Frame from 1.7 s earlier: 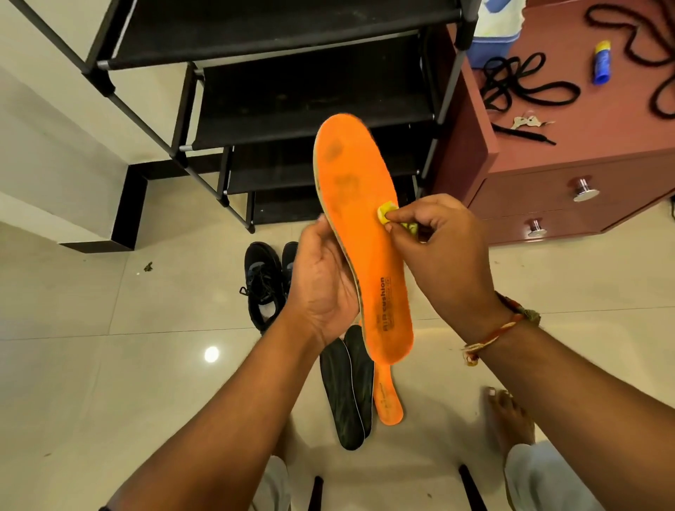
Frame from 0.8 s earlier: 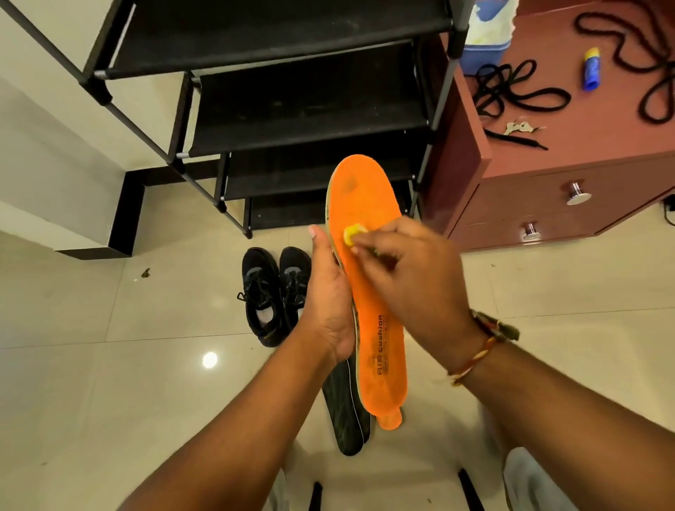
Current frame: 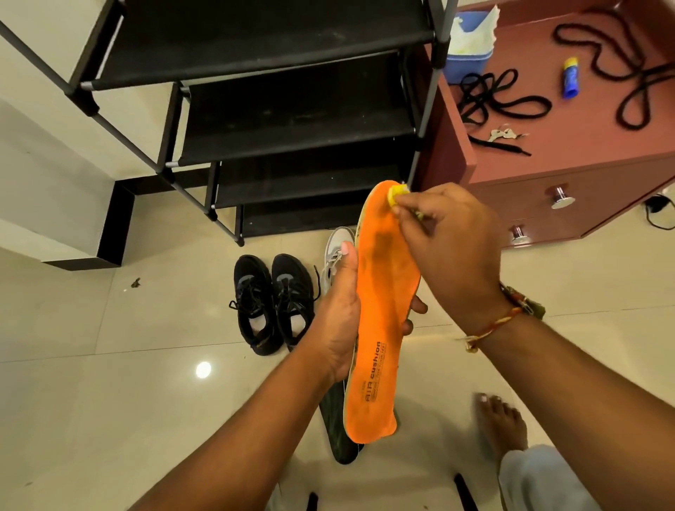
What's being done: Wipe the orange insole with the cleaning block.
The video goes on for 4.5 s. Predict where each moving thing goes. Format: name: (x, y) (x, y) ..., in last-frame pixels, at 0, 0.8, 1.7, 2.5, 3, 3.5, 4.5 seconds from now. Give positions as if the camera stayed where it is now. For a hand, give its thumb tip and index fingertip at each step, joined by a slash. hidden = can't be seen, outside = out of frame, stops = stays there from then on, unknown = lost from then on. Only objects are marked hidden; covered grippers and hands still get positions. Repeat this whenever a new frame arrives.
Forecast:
orange insole: (382, 311) (356, 286) (418, 351) (410, 357) stops
orange insole: (380, 419) (380, 419) (380, 419) (380, 419) (386, 412) (393, 403) outside
yellow cleaning block: (398, 195) (395, 282) hidden hidden hidden hidden (449, 510)
left hand: (350, 246)/(408, 260) (320, 253)/(354, 258) (372, 308)/(365, 318) (370, 345)/(359, 350) (353, 346)/(342, 351) (360, 333)/(353, 339) (291, 480)/(327, 440)
right hand: (398, 205)/(400, 194) (394, 276)/(380, 267) (419, 349)/(419, 358) (376, 383)/(390, 379) unknown

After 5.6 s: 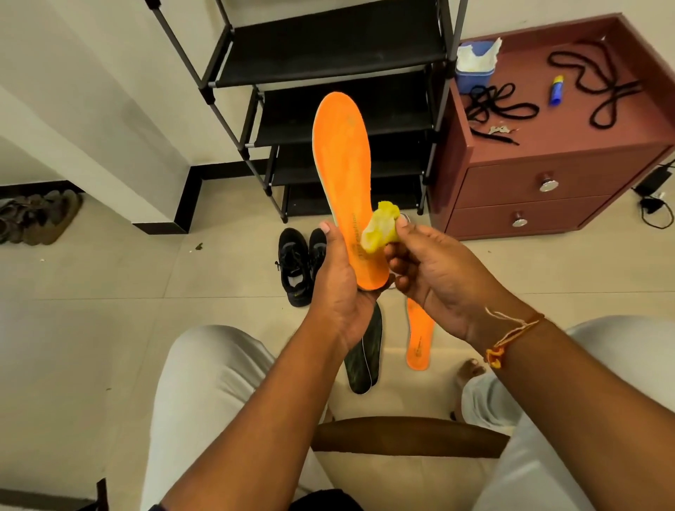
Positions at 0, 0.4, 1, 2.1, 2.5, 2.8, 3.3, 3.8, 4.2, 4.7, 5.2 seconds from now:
orange insole: (349, 190) (358, 189) (345, 169) (406, 207) (353, 176) (361, 164) (365, 164) (401, 193) (427, 220) (395, 239) (391, 236)
yellow cleaning block: (380, 225) (383, 233) (370, 239) (402, 204) (352, 258) (367, 245) (359, 256) (377, 233) (420, 200) (391, 231) (368, 240)
left hand: (327, 226)/(379, 224) (337, 231)/(378, 228) (329, 228)/(385, 228) (377, 249)/(422, 248) (334, 226)/(382, 231) (336, 226)/(389, 225) (337, 227)/(385, 230) (366, 243)/(404, 243) (389, 251)/(422, 257) (350, 225)/(403, 228) (352, 233)/(411, 235)
right hand: (399, 219)/(382, 234) (384, 236)/(386, 223) (378, 247)/(368, 244) (415, 210)/(408, 203) (362, 277)/(346, 273) (366, 261)/(363, 254) (365, 266)/(355, 260) (386, 239)/(373, 230) (426, 205)/(423, 192) (395, 232)/(392, 216) (379, 245)/(366, 237)

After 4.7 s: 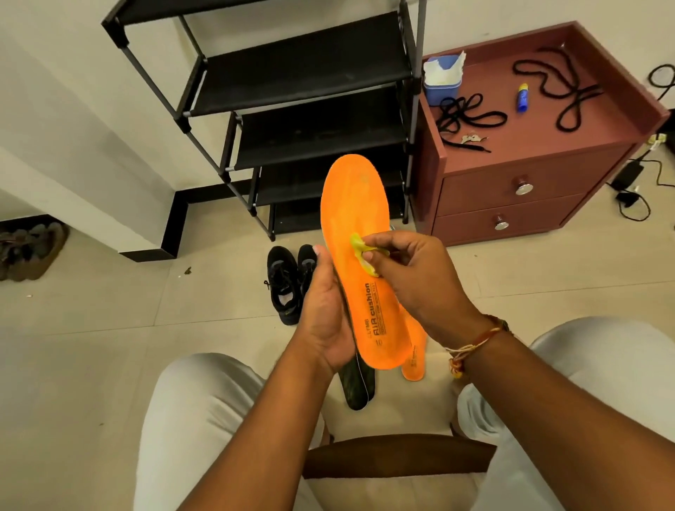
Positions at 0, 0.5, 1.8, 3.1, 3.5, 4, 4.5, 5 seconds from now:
orange insole: (361, 263) (358, 261) (354, 256) (366, 262) (397, 289) (376, 313) (386, 320) (388, 331)
yellow cleaning block: (363, 252) (338, 263) (343, 257) (344, 247) (402, 221) (359, 244) (371, 229) (377, 222)
left hand: (322, 249)/(375, 247) (325, 256)/(383, 254) (318, 251)/(372, 255) (345, 260)/(381, 258) (373, 271)/(388, 265) (323, 250)/(368, 250) (333, 256)/(379, 257) (340, 258)/(383, 259)
right hand: (366, 252)/(363, 237) (349, 267)/(337, 260) (354, 266)/(343, 258) (350, 253)/(345, 245) (404, 219)/(403, 208) (365, 250)/(362, 236) (381, 235)/(375, 227) (386, 227)/(382, 220)

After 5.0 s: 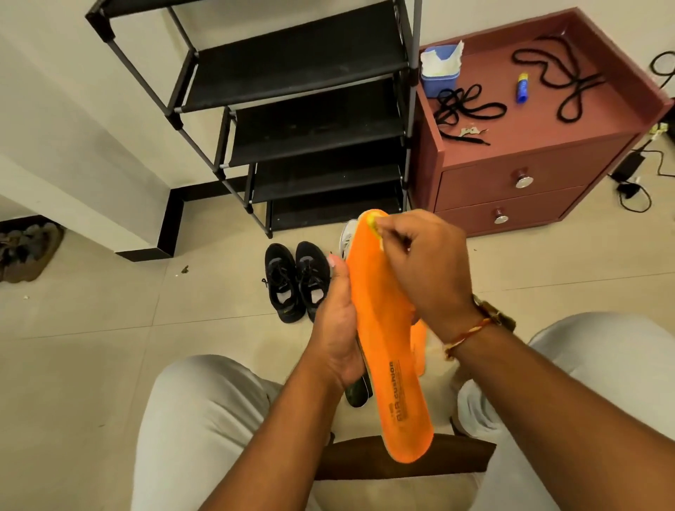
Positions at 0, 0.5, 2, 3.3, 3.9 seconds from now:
orange insole: (387, 332) (385, 333) (331, 280) (361, 306) (390, 322)
yellow cleaning block: (374, 220) (358, 227) (318, 277) (337, 250) (397, 206)
left hand: (337, 258)/(381, 258) (338, 260)/(385, 258) (274, 244)/(329, 240) (311, 250)/(367, 249) (353, 259)/(383, 258)
right hand: (384, 225)/(379, 218) (371, 231)/(365, 222) (328, 285)/(320, 277) (347, 257)/(338, 249) (406, 213)/(402, 199)

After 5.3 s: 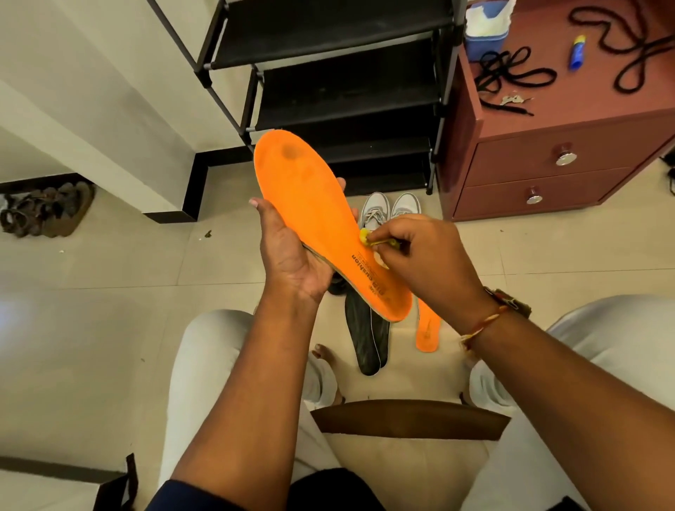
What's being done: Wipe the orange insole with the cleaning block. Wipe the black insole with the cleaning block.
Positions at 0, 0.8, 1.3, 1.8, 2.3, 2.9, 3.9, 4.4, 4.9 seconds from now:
orange insole: (325, 223) (315, 220) (319, 186) (308, 187) (340, 204) (398, 302) (408, 307) stops
yellow cleaning block: (367, 237) (379, 241) (362, 240) (351, 253) (408, 218) (457, 253) (418, 301) (404, 312) (396, 283)
black insole: (361, 331) (361, 331) (361, 331) (361, 331) (361, 331) (361, 331) (374, 273) (366, 285) (355, 252)
left hand: (260, 196)/(311, 183) (243, 201)/(293, 182) (303, 210)/(376, 204) (290, 206)/(345, 192) (326, 216)/(369, 216) (400, 307)/(397, 306) (376, 326)/(354, 322) (374, 331)/(348, 331) (358, 305)/(354, 315)
right hand: (374, 241)/(366, 233) (372, 245)/(371, 234) (365, 245)/(357, 235) (361, 258)/(352, 248) (409, 218)/(408, 210) (466, 246)/(454, 245) (420, 301)/(416, 293) (406, 313)/(402, 306) (397, 284)/(396, 274)

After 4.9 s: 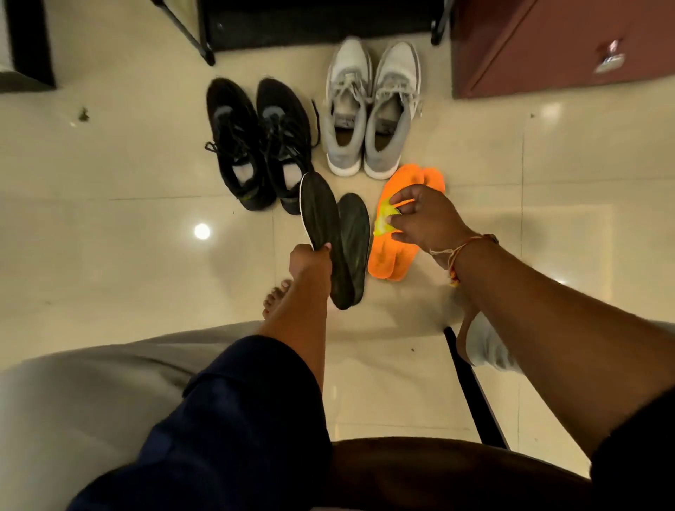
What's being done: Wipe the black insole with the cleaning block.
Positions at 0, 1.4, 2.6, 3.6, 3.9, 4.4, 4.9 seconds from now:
yellow cleaning block: (386, 219) (273, 239) (473, 80) (396, 114) (325, 213) (333, 188) outside
left hand: (327, 242)/(321, 254) outside/(403, 26) (355, 35)/(589, 85) (362, 16)/(611, 76) (291, 7)/(547, 48) (328, 39)/(515, 95) (411, 98)/(562, 145)
right hand: (387, 221)/(388, 206) (300, 289)/(267, 238) (560, 74)/(490, 58) (498, 123)/(417, 103) (385, 212)/(341, 205) (402, 201)/(342, 187) outside

